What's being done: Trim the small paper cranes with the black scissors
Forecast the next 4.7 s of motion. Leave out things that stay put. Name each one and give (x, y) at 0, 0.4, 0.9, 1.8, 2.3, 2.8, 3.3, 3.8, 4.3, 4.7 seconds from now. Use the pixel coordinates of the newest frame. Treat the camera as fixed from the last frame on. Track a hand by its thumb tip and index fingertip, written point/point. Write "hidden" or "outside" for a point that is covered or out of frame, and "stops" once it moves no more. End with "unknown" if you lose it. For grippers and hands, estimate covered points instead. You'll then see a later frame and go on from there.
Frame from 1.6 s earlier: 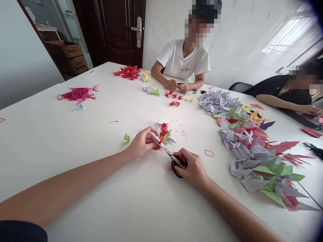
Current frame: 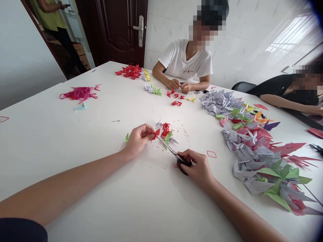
small red paper crane: (156, 134) (156, 135) (157, 136) (158, 139) (157, 140) (159, 142) stops
left hand: (158, 135)/(155, 134) (158, 135)/(155, 135) (159, 136)/(158, 134) (161, 138)/(156, 130) (160, 139)/(156, 131) (161, 140)/(157, 132) stops

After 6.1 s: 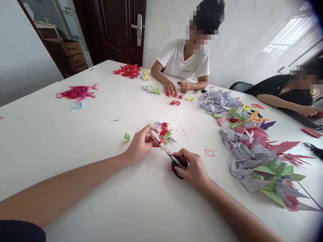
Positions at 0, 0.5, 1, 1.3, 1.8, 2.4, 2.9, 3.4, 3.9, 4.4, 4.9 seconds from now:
black-handled scissors: (171, 155) (170, 156) (170, 156) (170, 156) (170, 156) (171, 154) (175, 152) (174, 153) (174, 153) (175, 153) (176, 151)
small red paper crane: (159, 143) (159, 143) (160, 143) (159, 144) (159, 144) (157, 141) (154, 134) stops
left hand: (159, 142)/(157, 135) (159, 142)/(157, 134) (158, 144)/(159, 136) (158, 145)/(159, 136) (162, 146)/(160, 137) (160, 141)/(157, 134) (155, 134)/(152, 128) (154, 134)/(151, 128) (155, 134)/(152, 128) (156, 135)/(152, 130) (155, 135)/(153, 132)
right hand: (172, 165)/(176, 160) (172, 165)/(177, 161) (168, 166)/(176, 161) (170, 165)/(176, 161) (169, 166)/(176, 160) (170, 165)/(177, 157) (182, 162)/(180, 157) (181, 162)/(180, 159) (182, 162)/(180, 159) (181, 160)/(179, 158) (183, 158)/(181, 153)

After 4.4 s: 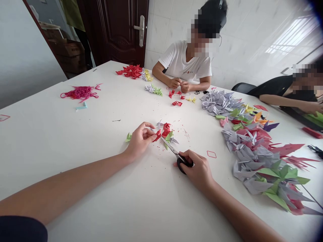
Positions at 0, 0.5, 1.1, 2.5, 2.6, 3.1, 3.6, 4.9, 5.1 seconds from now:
black-handled scissors: (177, 154) (179, 151) (178, 151) (187, 145) (190, 137) (187, 118) (185, 146) (198, 141) (195, 142)
small red paper crane: (157, 135) (157, 135) (155, 133) (167, 122) (172, 113) (175, 102) stops
left hand: (158, 135)/(154, 130) (158, 136)/(155, 132) (157, 134)/(156, 135) (153, 128)/(153, 131) (152, 128)/(153, 131) (148, 127)/(150, 130) (146, 130)/(149, 127) (162, 150)/(166, 140) (162, 145)/(164, 141)
right hand: (183, 161)/(181, 159) (185, 158)/(183, 154) (182, 158)/(182, 153) (190, 151)/(190, 148) (191, 140)/(193, 137) (184, 121)/(192, 120) (184, 152)/(188, 148) (192, 147)/(195, 142) (193, 149)/(193, 142)

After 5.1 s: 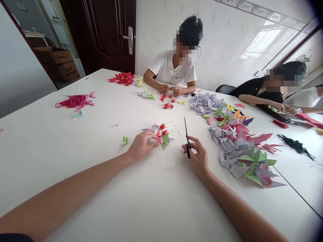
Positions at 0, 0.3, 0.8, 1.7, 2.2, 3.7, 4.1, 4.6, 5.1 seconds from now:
black-handled scissors: (187, 139) (178, 146) (176, 148) (175, 149) (175, 150) (175, 151) (177, 148) (180, 146) (184, 145)
small red paper crane: (159, 138) (155, 140) (148, 130) (151, 134) (154, 135) (157, 141) (157, 138) stops
left hand: (159, 144)/(161, 140) (158, 140)/(154, 142) (151, 133)/(151, 129) (155, 133)/(154, 135) (159, 137)/(158, 136) (159, 143)/(161, 142) (159, 141)/(159, 140) (158, 139)/(158, 137) (158, 137)/(158, 136)
right hand: (186, 146)/(186, 140) (179, 152)/(179, 148) (178, 153)/(176, 150) (177, 154)/(175, 151) (177, 154)/(175, 150) (177, 155)/(175, 150) (176, 154)/(177, 149) (178, 152)/(180, 147) unknown

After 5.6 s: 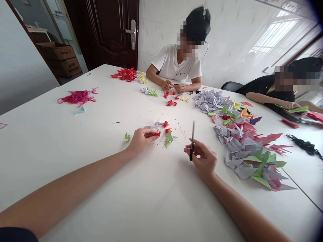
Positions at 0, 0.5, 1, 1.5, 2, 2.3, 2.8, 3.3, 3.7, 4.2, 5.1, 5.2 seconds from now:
black-handled scissors: (192, 143) (187, 144) (177, 148) (179, 147) (183, 142) (179, 146) (177, 149) stops
left hand: (161, 137)/(159, 135) (162, 137)/(161, 142) (159, 137)/(157, 133) (160, 135)/(157, 134) (160, 138)/(159, 137) (159, 136)/(158, 133) (158, 134)/(155, 133) (157, 134)/(155, 133) (158, 135)/(156, 135) (162, 136)/(157, 135) (160, 133)/(157, 133) (160, 133)/(156, 133)
right hand: (187, 149)/(189, 141) (186, 151)/(184, 138) (182, 153)/(178, 148) (183, 152)/(179, 146) (183, 149)/(183, 143) (183, 152)/(179, 145) (182, 154)/(177, 148) stops

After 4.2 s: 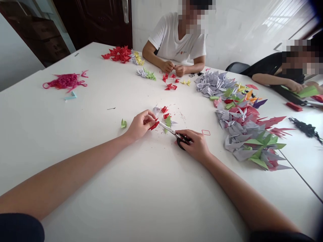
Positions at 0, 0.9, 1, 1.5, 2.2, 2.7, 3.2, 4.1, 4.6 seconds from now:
small red paper crane: (154, 125) (152, 125) (152, 125) (152, 119) (153, 123) (153, 125) (155, 125) (157, 127) (157, 130)
left hand: (160, 122)/(155, 122) (157, 119)/(154, 119) (157, 119)/(154, 119) (157, 121)/(156, 118) (158, 121)/(155, 116) (159, 123)/(157, 117) (160, 123)/(158, 117) (162, 126)/(161, 117) (162, 130)/(164, 126)
right hand: (180, 140)/(175, 135) (179, 141)/(175, 134) (179, 141)/(175, 134) (180, 140)/(176, 133) (180, 142)/(175, 135) (179, 143)/(174, 136) (178, 142)/(173, 136) (176, 143)/(173, 137) (175, 147)/(172, 140)

